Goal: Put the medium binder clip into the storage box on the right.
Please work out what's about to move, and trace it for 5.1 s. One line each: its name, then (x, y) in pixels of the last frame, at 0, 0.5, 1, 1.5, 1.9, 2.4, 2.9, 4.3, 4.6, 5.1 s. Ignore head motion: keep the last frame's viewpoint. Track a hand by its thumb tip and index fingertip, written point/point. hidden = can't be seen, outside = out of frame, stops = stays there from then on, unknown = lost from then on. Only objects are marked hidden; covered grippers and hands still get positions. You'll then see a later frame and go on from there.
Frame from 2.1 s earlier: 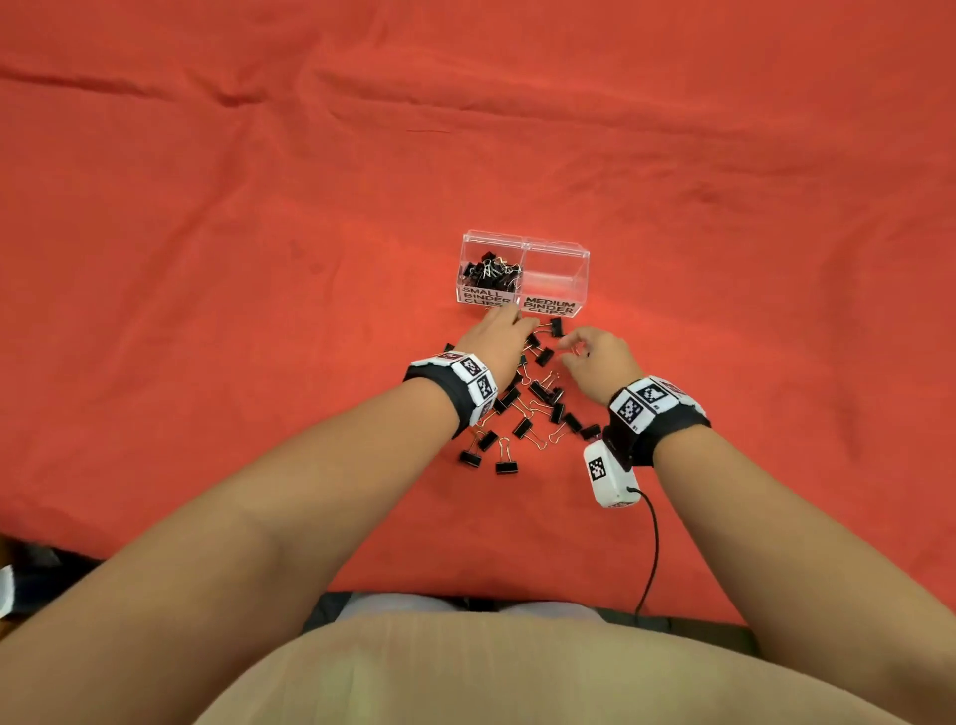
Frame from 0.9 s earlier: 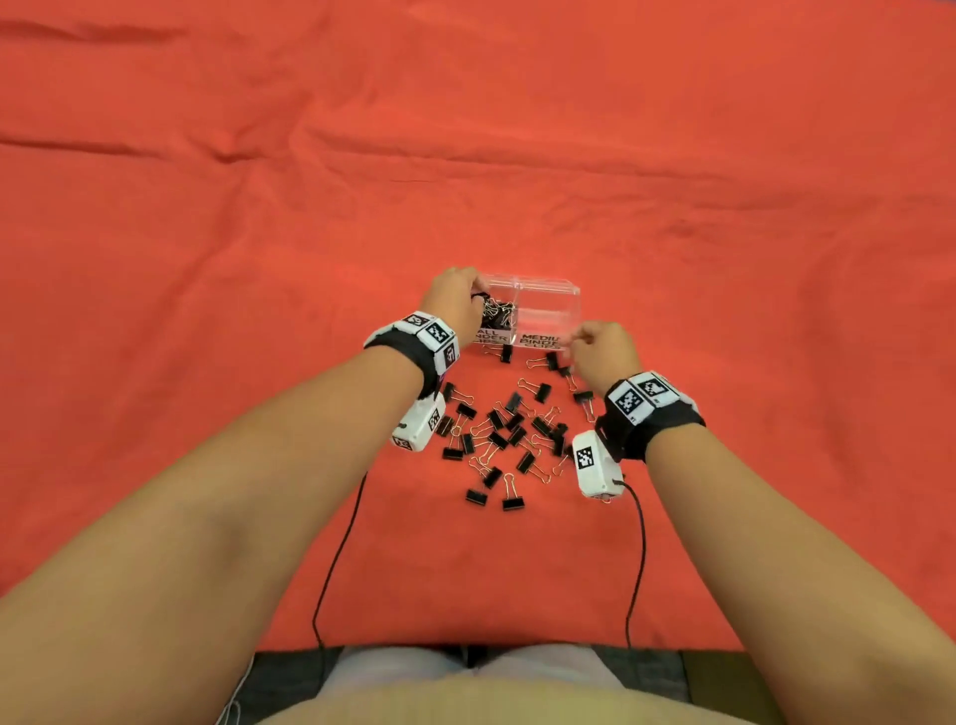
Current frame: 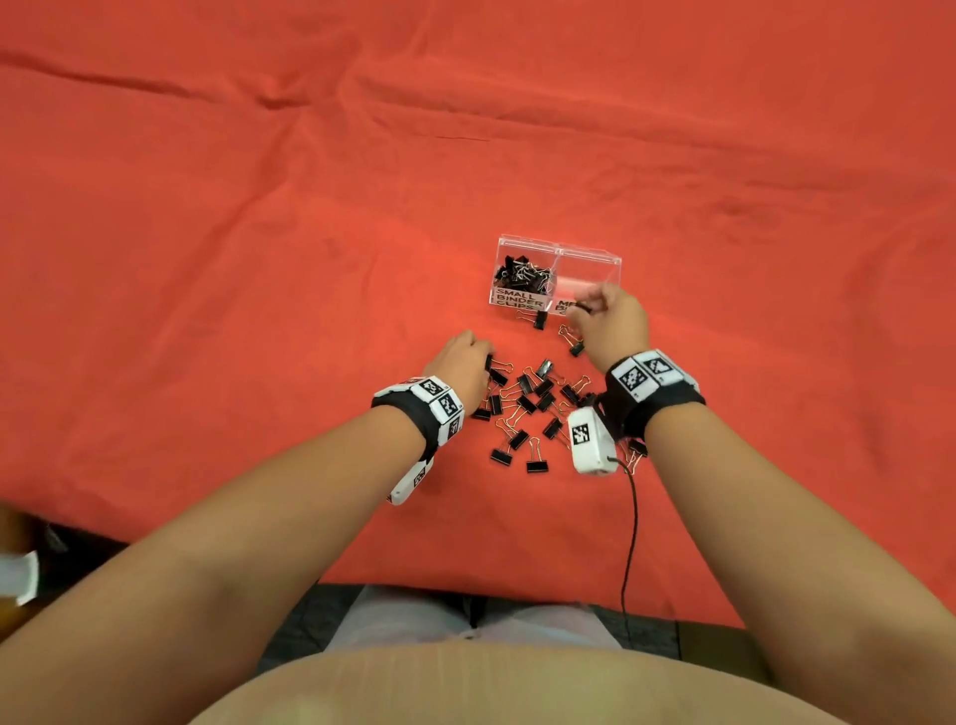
black medium binder clip: hidden hidden hidden (552, 383) (548, 389) (602, 264) hidden hidden hidden hidden
black medium binder clip: hidden hidden hidden hidden hidden (524, 343) (590, 269) hidden hidden hidden
black medium binder clip: hidden hidden hidden hidden hidden hidden hidden (588, 404) (594, 399) (610, 274)
black small binder clip: (583, 308) (549, 306) hidden hidden hidden hidden hidden hidden hidden hidden
left hand: (481, 369)/(491, 346) (471, 367)/(478, 351) (487, 369)/(488, 364) (503, 387)/(497, 364) (507, 385)/(497, 370) (532, 347)/(530, 340) (592, 273)/(592, 267) (550, 419)/(545, 391) (538, 416)/(555, 377) (524, 398)/(535, 389)
right hand: (572, 309)/(575, 301) (556, 310)/(542, 300) (550, 370)/(553, 363) (538, 386)/(547, 369) (538, 393)/(550, 382) (597, 266)/(600, 262) (631, 361)/(627, 351) (574, 413)/(583, 392) (591, 409)/(590, 391) (606, 278)/(600, 274)

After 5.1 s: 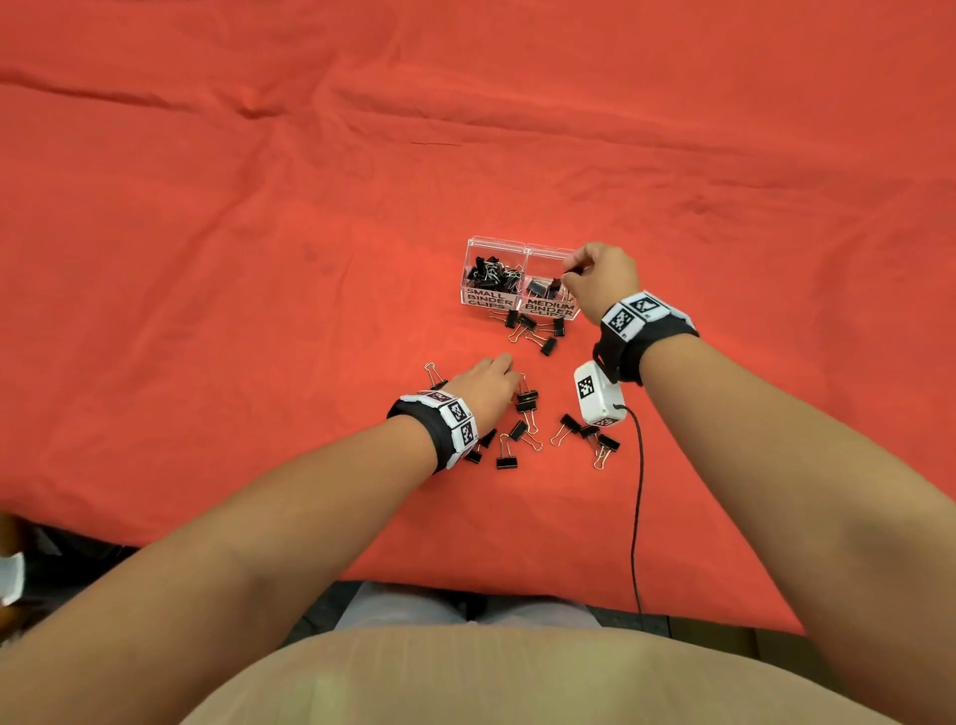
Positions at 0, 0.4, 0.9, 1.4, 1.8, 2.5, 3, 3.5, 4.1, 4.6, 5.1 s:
black medium binder clip: hidden (514, 316) (536, 286) hidden hidden hidden hidden hidden hidden hidden hidden
black medium binder clip: (548, 345) (541, 339) (562, 355) (549, 286) hidden hidden hidden hidden hidden hidden hidden
black medium binder clip: hidden hidden (491, 377) (493, 379) (483, 375) (437, 384) (447, 392) (480, 344) (523, 280) hidden hidden
black medium binder clip: (527, 398) (527, 398) (527, 398) (527, 398) (527, 398) (526, 392) (538, 336) (544, 283) hidden hidden hidden
black medium binder clip: hidden hidden hidden hidden hidden hidden hidden (537, 339) (548, 372) (600, 380) hidden
left hand: (494, 395)/(506, 386) (513, 338)/(514, 332) (527, 290)/(540, 269) (492, 387)/(496, 360) (486, 379)/(484, 369) (437, 392)/(448, 373) (436, 394)/(445, 383) (451, 397)/(457, 379) (540, 291)/(537, 288) (553, 336)/(563, 319) (570, 427)/(568, 407)
right hand: (570, 276)/(565, 272) (543, 341)/(540, 337) (559, 357)/(558, 357) (546, 308)/(545, 310) (565, 351)/(564, 337) (518, 398)/(523, 388) (524, 347)/(528, 340) (551, 287)/(549, 283) (553, 375)/(556, 368) (595, 384)/(589, 382) (602, 442)/(617, 432)

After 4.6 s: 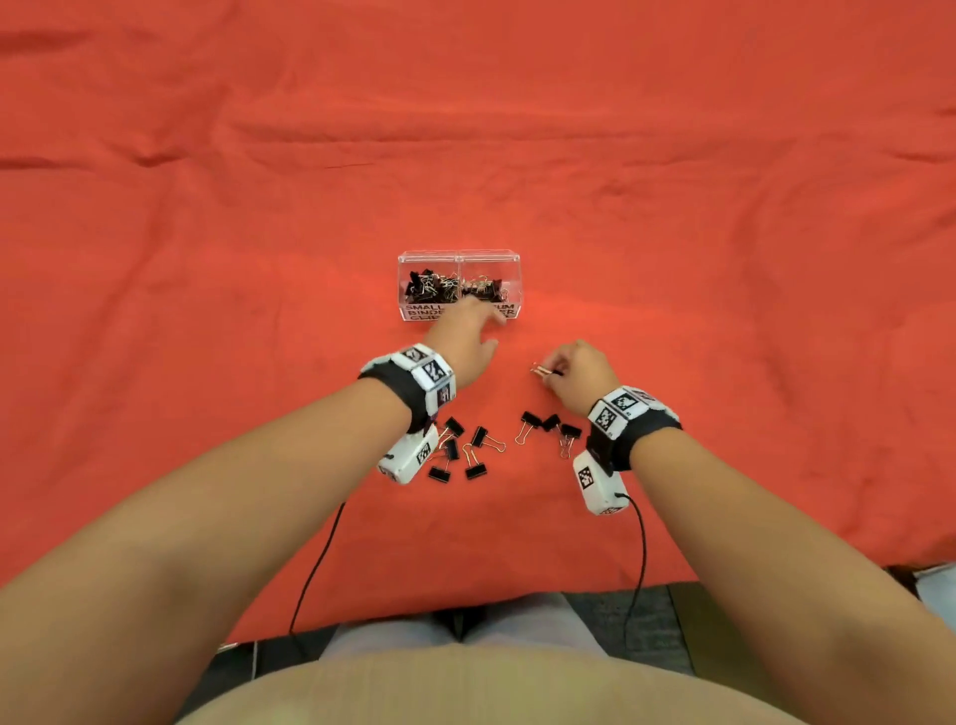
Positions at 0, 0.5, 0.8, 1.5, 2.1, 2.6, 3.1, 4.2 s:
black medium binder clip: (478, 437) (478, 437) (478, 437) (478, 437) (467, 421) (412, 299) (487, 267) hidden
black medium binder clip: (530, 420) (536, 419) (516, 396) hidden hidden hidden hidden hidden
black medium binder clip: (550, 423) (550, 423) (550, 423) (546, 417) (502, 273) hidden hidden hidden
black medium binder clip: hidden (472, 327) (472, 327) (472, 327) (472, 327) (469, 324) (510, 370) hidden
left hand: (496, 338)/(503, 319) (531, 423)/(526, 403) (516, 401)/(519, 391) (480, 438)/(482, 411) (463, 422)/(466, 410) (426, 306)/(426, 297) (488, 267)/(488, 259) (409, 435)/(412, 422)
right hand: (548, 376)/(542, 375) (564, 432)/(576, 419) (559, 425)/(564, 422) (533, 427)/(550, 411) (487, 286)/(507, 274) (485, 336)/(462, 326) (512, 375)/(519, 367) (471, 352)/(462, 341)

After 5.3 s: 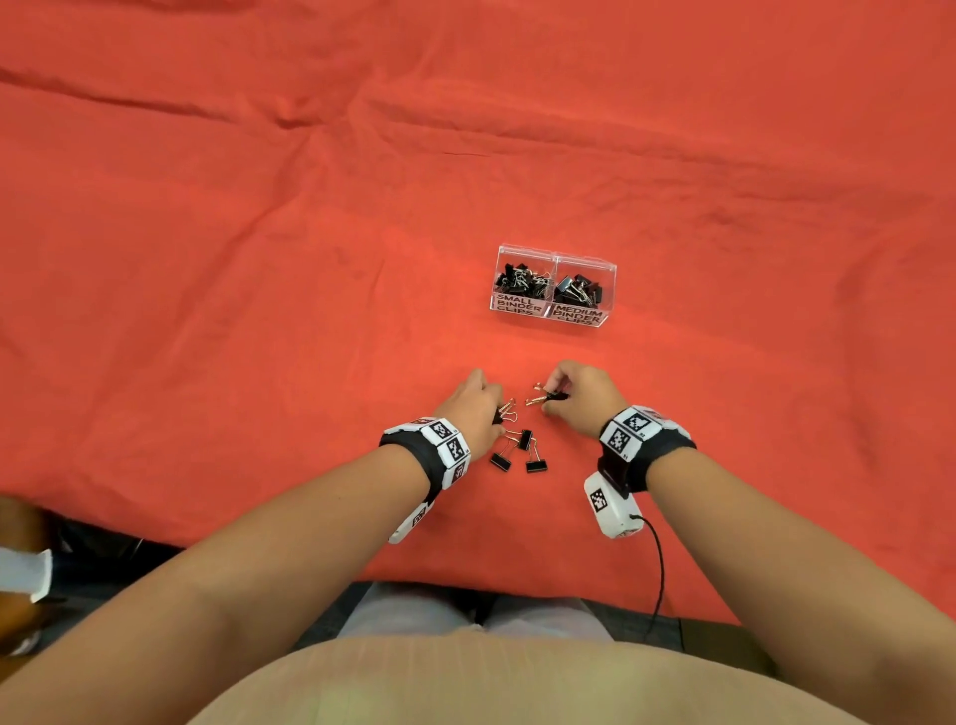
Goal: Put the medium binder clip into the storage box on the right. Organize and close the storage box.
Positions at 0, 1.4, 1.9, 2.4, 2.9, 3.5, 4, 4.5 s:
black medium binder clip: (536, 465) (536, 465) (536, 465) (559, 448) (603, 377) hidden hidden hidden
black medium binder clip: (500, 462) (500, 462) (507, 459) (535, 374) hidden hidden hidden hidden
black medium binder clip: (524, 439) (550, 427) (573, 401) hidden hidden hidden hidden hidden
clear plastic storage box lid: (586, 262) (586, 262) (586, 262) (586, 262) (586, 262) (586, 262) (586, 262) (600, 240)
left hand: (504, 428)/(496, 404) (573, 308)/(583, 294) (513, 468)/(504, 442) (542, 377)/(539, 363) (572, 282)/(576, 271) (537, 250)/(543, 248) (504, 239)/(491, 239) (494, 212)/(505, 217)
right hand: (546, 405)/(550, 392) (547, 439)/(543, 431) (569, 411)/(573, 382) (548, 456)/(551, 438) (589, 386)/(590, 380) (588, 279)/(586, 278) (619, 235)/(615, 260) (645, 223)/(606, 243)

